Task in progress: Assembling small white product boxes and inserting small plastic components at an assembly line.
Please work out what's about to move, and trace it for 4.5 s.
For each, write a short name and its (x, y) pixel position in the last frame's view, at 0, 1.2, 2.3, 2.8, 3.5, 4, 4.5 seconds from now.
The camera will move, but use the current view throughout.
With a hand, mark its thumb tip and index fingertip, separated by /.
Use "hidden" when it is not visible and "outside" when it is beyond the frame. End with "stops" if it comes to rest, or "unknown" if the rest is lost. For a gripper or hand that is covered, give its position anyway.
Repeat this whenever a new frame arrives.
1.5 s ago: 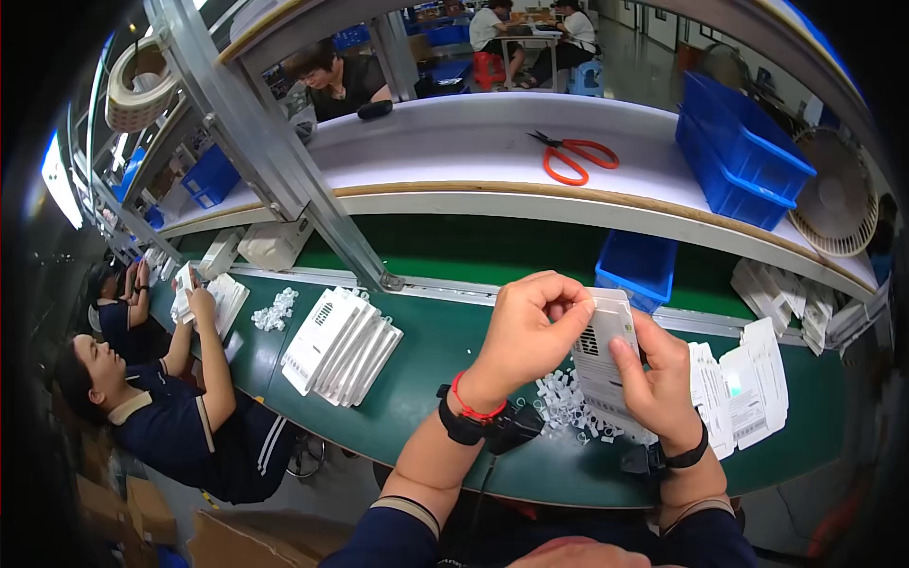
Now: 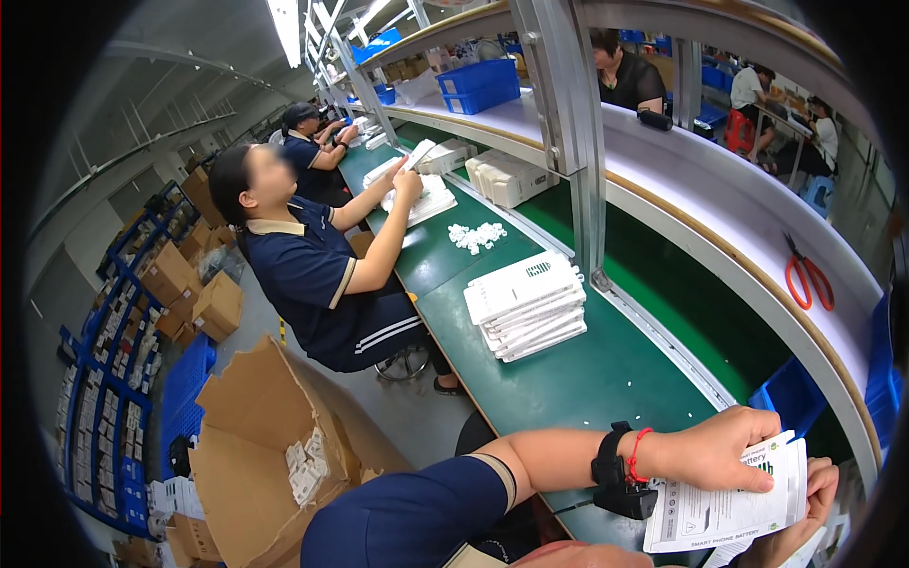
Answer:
white battery box: (727, 496) (745, 455) (768, 444) (780, 442) (770, 437) (771, 439) (753, 427)
left hand: (759, 492)/(765, 459) (740, 468)/(802, 430) (780, 440)/(784, 447) (784, 454)/(776, 459) (750, 480)/(803, 374) (743, 470)/(804, 400) (730, 459)/(806, 398)
right hand: (800, 494)/(807, 491) (730, 502)/(734, 476) (764, 490)/(752, 495) (775, 485)/(764, 480) (779, 458)/(764, 453) (812, 461)/(814, 419) (781, 467)/(798, 418)

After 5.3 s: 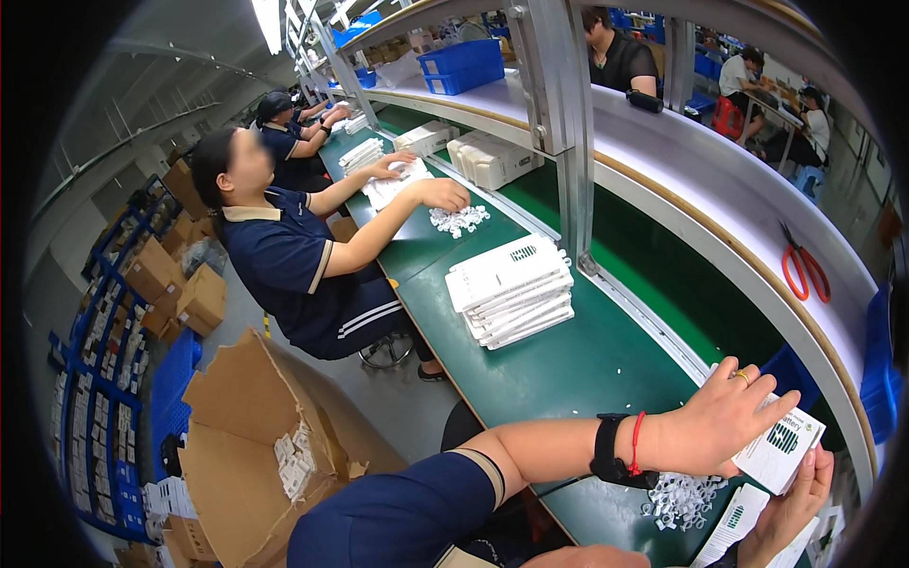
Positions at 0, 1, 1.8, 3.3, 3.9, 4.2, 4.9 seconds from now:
white battery box: (764, 433) (767, 418) (524, 261) (505, 264) stops
white battery box: (734, 523) (734, 523) (734, 523) (747, 521) (750, 523) (779, 510) (760, 425)
small white plastic hang clip: hidden hidden hidden (620, 442) (617, 431) (702, 446) (755, 425)
left hand: (735, 468)/(795, 391) (747, 445)/(790, 364) (526, 294)/(514, 242) (618, 452)/(624, 441) (621, 446)/(619, 434) (696, 458)/(708, 447) (746, 430)/(758, 415)
right hand: (811, 454)/(808, 451) (797, 450)/(821, 411) (792, 478)/(800, 459) (755, 519)/(784, 511) (767, 520)/(784, 512) (805, 518)/(826, 496) (762, 438)/(769, 435)

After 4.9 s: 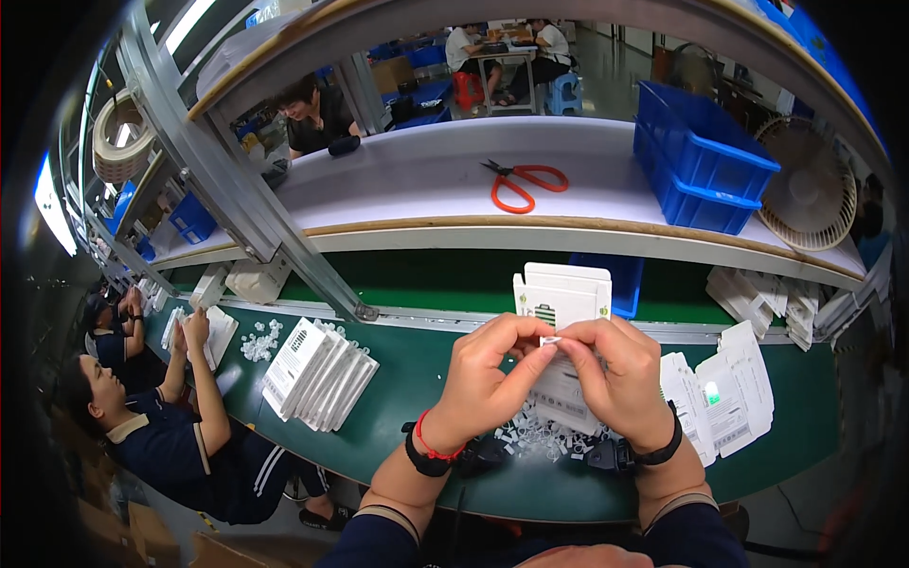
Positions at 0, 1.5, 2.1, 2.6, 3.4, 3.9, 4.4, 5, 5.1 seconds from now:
white battery box: (565, 334) (548, 356) (567, 374) (559, 402) (502, 377) (516, 378) (563, 318) (533, 337) (532, 339)
small white plastic hang clip: (550, 342) (528, 329) (558, 373) hidden hidden hidden hidden hidden hidden
left hand: (547, 351)/(548, 332) (519, 330)/(518, 329) (561, 387)/(556, 364) (566, 389)/(551, 353) (412, 450)/(549, 305) (442, 447)/(546, 307) (530, 366)/(541, 339) (487, 325)/(517, 332) (488, 331)/(518, 335)
right hand: (567, 346)/(569, 340) (557, 377)/(536, 322) (574, 373)/(587, 361) (600, 354)/(609, 348) (537, 403)/(516, 377) (534, 419)/(530, 397) (570, 367)/(559, 362) (550, 375)/(539, 370) (546, 379)/(538, 375)

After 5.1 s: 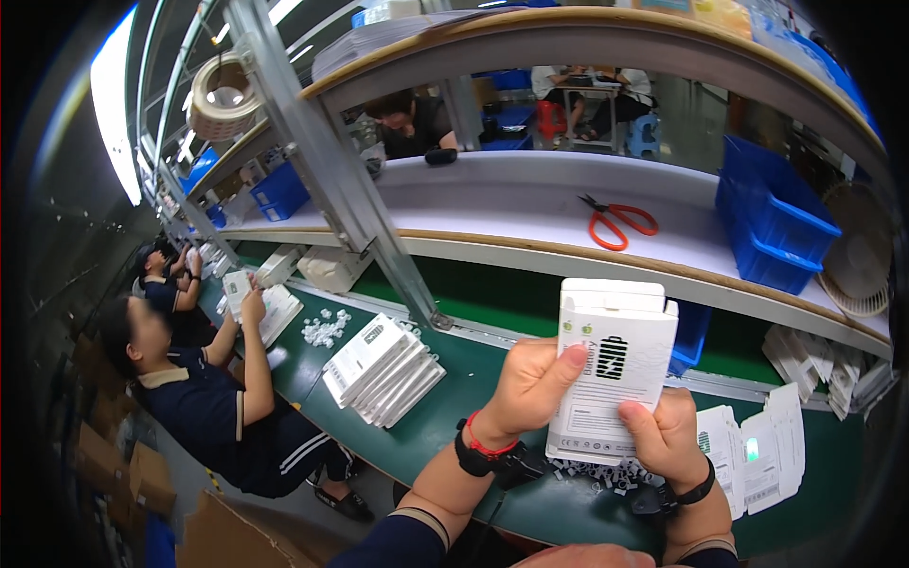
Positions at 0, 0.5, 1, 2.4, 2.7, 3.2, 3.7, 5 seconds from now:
white battery box: (609, 369) (600, 339) (629, 348) (640, 353) (644, 353) (636, 343) (576, 351) (348, 357)
left hand: (579, 354)/(601, 362) (637, 388)/(568, 282) (634, 398)/(615, 303) (604, 396)/(618, 314) (608, 393)/(622, 312) (620, 389)/(610, 301) (575, 390)/(535, 319) (542, 470)/(541, 466)
right hand: (618, 408)/(610, 403) (600, 400)/(613, 401) (666, 372)/(660, 312) (688, 345)/(688, 347) (685, 344)/(682, 341) (656, 369)/(676, 316) (647, 365)/(693, 292) (689, 470)/(726, 427)

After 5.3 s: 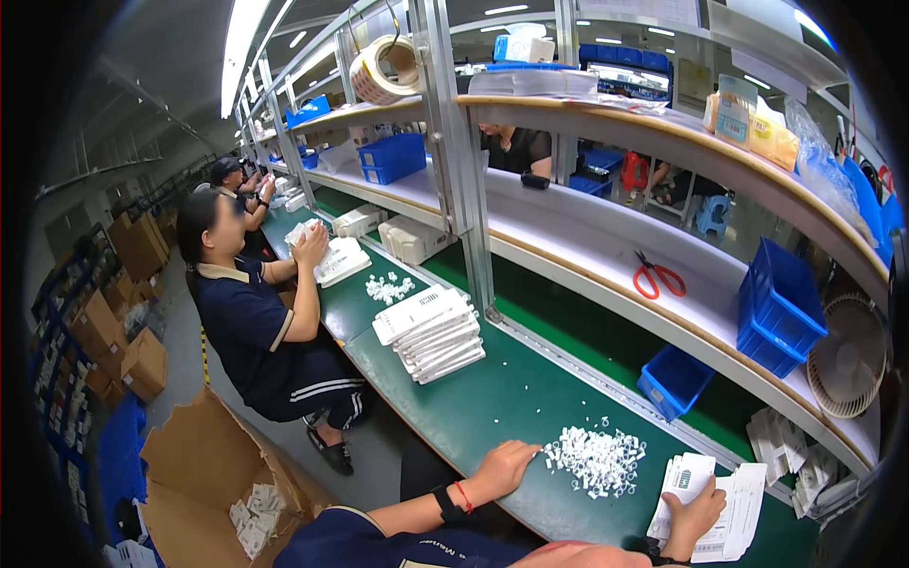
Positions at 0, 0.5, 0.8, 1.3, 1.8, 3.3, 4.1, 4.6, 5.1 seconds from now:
white battery box: (682, 493) (720, 465) (684, 414) (647, 395) (640, 397) (637, 413) (627, 438) (609, 390) (598, 401)
small white plastic hang clip: (541, 449) (601, 413) (641, 427) (637, 407) (624, 380) (637, 413) hidden hidden hidden
left hand: (531, 458)/(536, 451) (598, 424)/(604, 411) (633, 434)/(647, 421) (633, 410)/(641, 397) (621, 382)/(621, 378) (634, 408)/(634, 405) (636, 433)/(644, 401) (595, 372)/(636, 351) (570, 398)/(642, 380)
right hand: (666, 506)/(715, 481) (723, 473)/(730, 465) (697, 426)/(739, 389) (641, 414)/(644, 401) (648, 401)/(663, 366) (642, 421)/(649, 415) (667, 420)/(674, 416) (616, 425)/(609, 412) (601, 439)/(604, 420)

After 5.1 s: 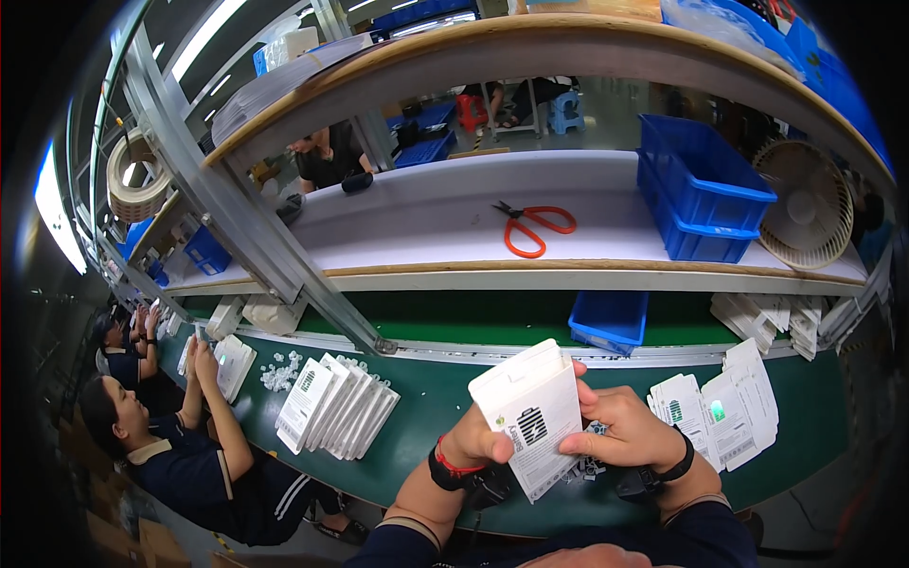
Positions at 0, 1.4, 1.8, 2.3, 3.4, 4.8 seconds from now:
white battery box: (533, 419) (578, 357) (575, 331) (597, 351) (614, 356) (313, 378)
left hand: (490, 465)/(574, 362) (559, 362)/(530, 322) (591, 375)/(533, 293) (627, 393)/(597, 317) (603, 396)/(590, 320) (345, 387)/(310, 364)
right hand: (561, 452)/(554, 423) (591, 404)/(582, 396) (599, 399)/(601, 380) (644, 355)/(633, 306) (658, 339)/(659, 331) (504, 467)/(490, 431)

